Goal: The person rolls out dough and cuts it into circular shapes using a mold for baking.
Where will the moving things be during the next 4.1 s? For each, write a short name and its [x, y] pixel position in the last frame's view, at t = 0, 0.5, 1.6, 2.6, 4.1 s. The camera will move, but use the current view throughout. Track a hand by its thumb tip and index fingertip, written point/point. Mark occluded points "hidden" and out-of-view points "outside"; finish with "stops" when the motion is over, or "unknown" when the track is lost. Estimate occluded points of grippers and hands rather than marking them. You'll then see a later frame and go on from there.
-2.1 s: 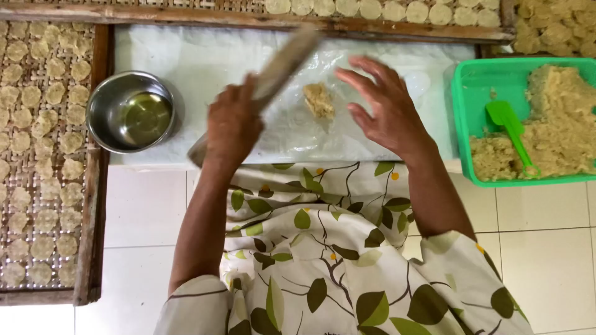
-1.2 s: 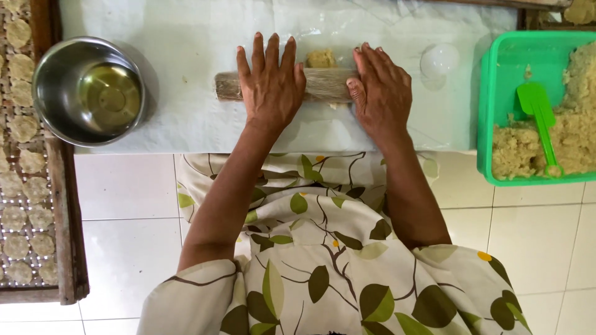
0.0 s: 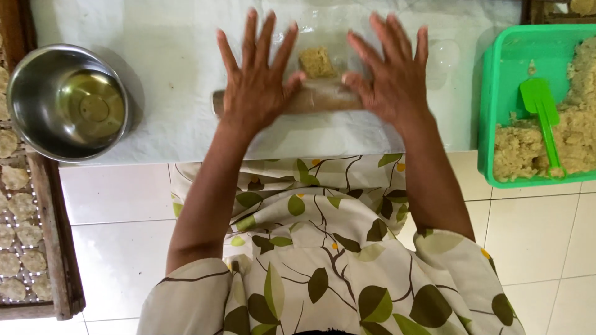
wooden rolling pin: [309, 97] [308, 100] [305, 79] [303, 74] [305, 93]
small portion of dough: [318, 65] [317, 64] [315, 55] [318, 96] [315, 66]
left hand: [308, 77]/[295, 28] [290, 70]/[287, 27] [280, 44]/[271, 14] [287, 110]/[264, 60] unknown
right hand: [347, 77]/[353, 36] [358, 59]/[349, 33] unknown

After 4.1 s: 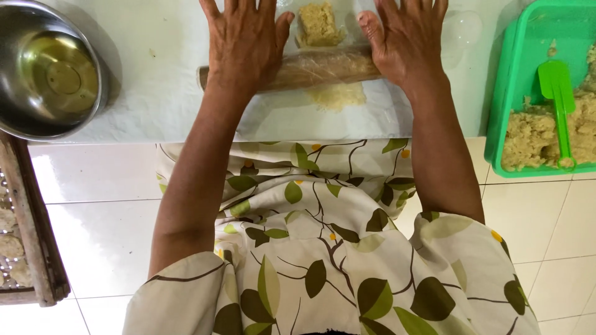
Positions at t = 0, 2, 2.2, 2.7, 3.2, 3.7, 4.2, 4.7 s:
wooden rolling pin: [309, 70] hidden [303, 71] [301, 77] [306, 78] [306, 82] [317, 36] [319, 16]
small portion of dough: [321, 41] [318, 42] [318, 42] [318, 42] [318, 42] [318, 42] [337, 72] [337, 60]
right hand: [365, 19]/outside [346, 118]/[323, 116] [340, 128]/[317, 120] [377, 104]/[375, 106] [569, 34]/[563, 27] [479, 57]/[493, 29] [375, 63]/[375, 13] [374, 3]/outside

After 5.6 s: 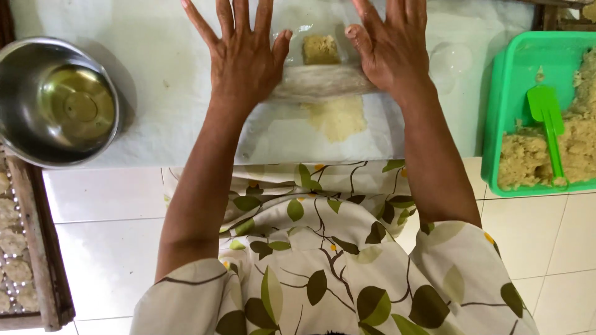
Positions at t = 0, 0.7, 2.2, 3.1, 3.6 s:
wooden rolling pin: [319, 82] [315, 102] [315, 71] [313, 78] [320, 43]
small portion of dough: [332, 106] [317, 76] [322, 98] [325, 101] [331, 83]
left hand: [287, 35]/outside [283, 82]/[271, 81] [283, 36]/[266, 1] [282, 103]/[276, 52] [284, 74]/[276, 11]
right hand: [352, 28]/outside [367, 72]/[364, 77] [361, 32]/[362, 17] [363, 100]/[366, 55] [359, 63]/[361, 17]

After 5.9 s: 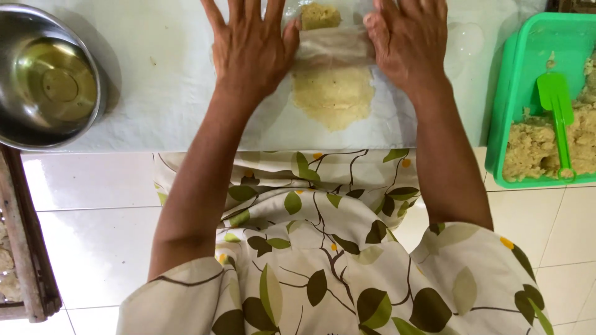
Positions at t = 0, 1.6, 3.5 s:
wooden rolling pin: [326, 48] [321, 60] [319, 70]
small portion of dough: [332, 80] [326, 91] [325, 100]
right hand: [375, 17]/outside [363, 44]/[366, 27] [364, 61]/[365, 30]

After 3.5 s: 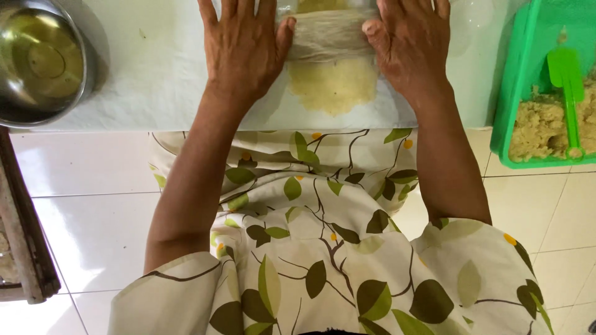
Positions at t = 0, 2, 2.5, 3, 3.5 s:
wooden rolling pin: [326, 36] [322, 40] [328, 77] [330, 76] [331, 104]
small portion of dough: [332, 71] [329, 70] [323, 44] [325, 45] [324, 54]
right hand: [374, 25]/outside [369, 31]/outside [368, 103]/[379, 51] [364, 93]/[380, 45] [371, 121]/[369, 74]

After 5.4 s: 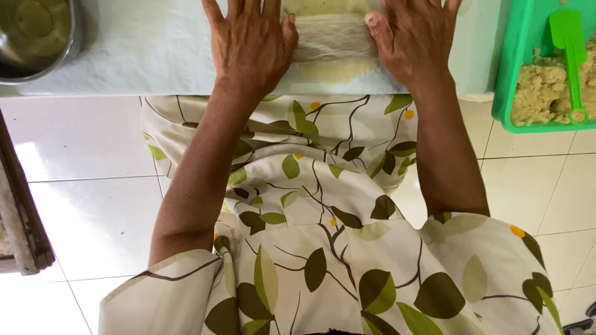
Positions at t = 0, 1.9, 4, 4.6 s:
wooden rolling pin: [331, 38] outside outside outside
small portion of dough: [333, 67] [349, 14] [339, 15] [341, 29]
right hand: [375, 15]/outside outside outside outside

